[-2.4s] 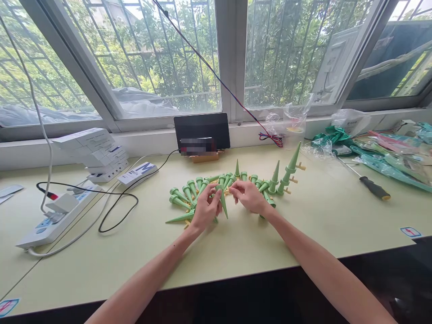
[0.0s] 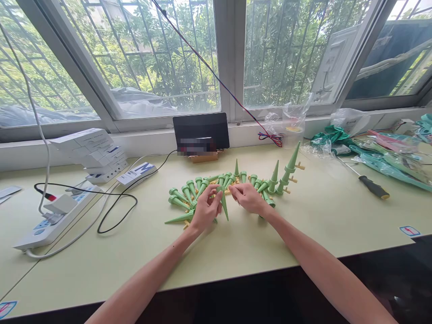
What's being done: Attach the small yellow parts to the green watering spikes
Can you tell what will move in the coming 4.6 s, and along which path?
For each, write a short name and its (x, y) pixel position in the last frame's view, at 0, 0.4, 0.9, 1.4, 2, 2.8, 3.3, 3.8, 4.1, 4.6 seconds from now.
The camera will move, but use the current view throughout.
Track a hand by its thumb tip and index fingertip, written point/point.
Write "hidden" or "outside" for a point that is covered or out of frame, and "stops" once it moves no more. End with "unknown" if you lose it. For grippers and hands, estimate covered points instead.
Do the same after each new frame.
right hand: (228, 186)/(239, 200) (227, 186)/(232, 195) (227, 191)/(231, 195) (228, 191)/(232, 198) (229, 188)/(237, 200) (228, 191)/(230, 195) (228, 190)/(233, 198) (228, 188)/(235, 200) (226, 188)/(227, 191) (226, 190)/(232, 200)

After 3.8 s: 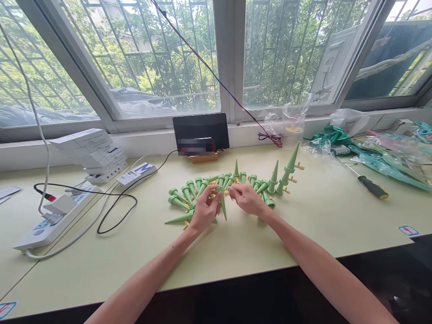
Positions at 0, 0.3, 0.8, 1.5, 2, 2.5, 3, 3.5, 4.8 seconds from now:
left hand: (223, 193)/(221, 191) (222, 190)/(219, 189) (222, 192)/(221, 189) (222, 193)/(222, 190) (223, 193)/(222, 188) (222, 193)/(223, 190) (223, 193)/(222, 189) (223, 193)/(223, 189) (224, 192)/(225, 202)
right hand: (228, 188)/(234, 200) (226, 188)/(226, 192) (226, 190)/(232, 201) (226, 191)/(232, 203) (226, 194)/(227, 200) (227, 193)/(231, 203) (227, 194)/(230, 203) (226, 193)/(232, 204) (223, 190)/(234, 204)

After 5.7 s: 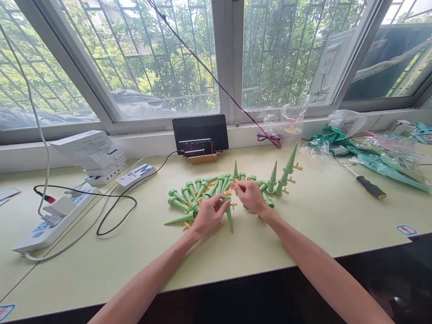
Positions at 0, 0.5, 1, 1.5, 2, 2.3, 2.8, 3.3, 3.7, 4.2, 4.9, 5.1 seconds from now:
left hand: (230, 203)/(229, 202) (229, 204)/(229, 202) (224, 199)/(225, 201) (223, 198)/(224, 203) (224, 199)/(224, 203) (224, 199)/(224, 203) (224, 198)/(224, 203) (228, 200)/(228, 202) (230, 201)/(226, 198) (228, 199)/(228, 200) (223, 196)/(223, 202) (222, 195)/(222, 201)
right hand: (231, 183)/(243, 195) (232, 183)/(240, 196) (236, 185)/(233, 183) (234, 185)/(227, 183) (234, 185)/(228, 188) (234, 186)/(231, 191) (234, 187)/(233, 191) (225, 193)/(226, 193) (222, 196)/(225, 194) (223, 193)/(227, 192) (224, 194)/(224, 194) (223, 195)/(223, 193)

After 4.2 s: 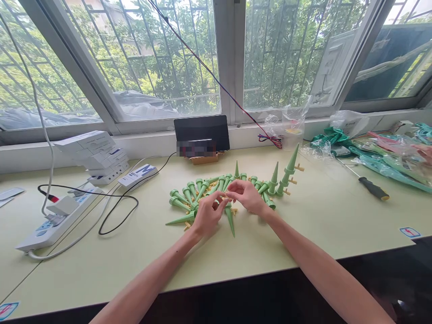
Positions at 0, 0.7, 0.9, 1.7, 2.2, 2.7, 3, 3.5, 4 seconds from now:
small yellow part: (225, 197) (225, 196) (224, 195) (226, 196) (226, 196) (235, 189) (234, 190) (235, 192) (237, 198)
right hand: (224, 194)/(228, 192) (226, 194)/(225, 194) (224, 195)/(225, 193) (226, 190)/(228, 197) (226, 192)/(228, 197) (233, 182)/(235, 189) stops

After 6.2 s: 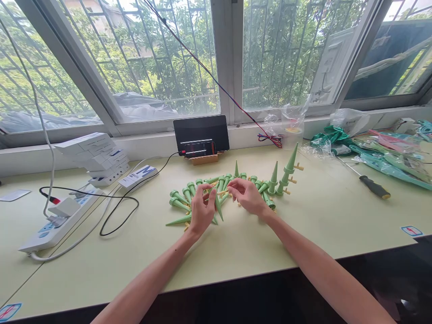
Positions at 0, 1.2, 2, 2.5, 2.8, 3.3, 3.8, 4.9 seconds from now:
left hand: (216, 190)/(214, 190) (218, 191)/(215, 191) (220, 192)/(220, 188) (227, 199)/(223, 185) stops
right hand: (228, 188)/(228, 190) (224, 194)/(224, 194) (225, 192)/(226, 197) (226, 189)/(232, 200) (226, 189)/(233, 201) (225, 192)/(226, 196) stops

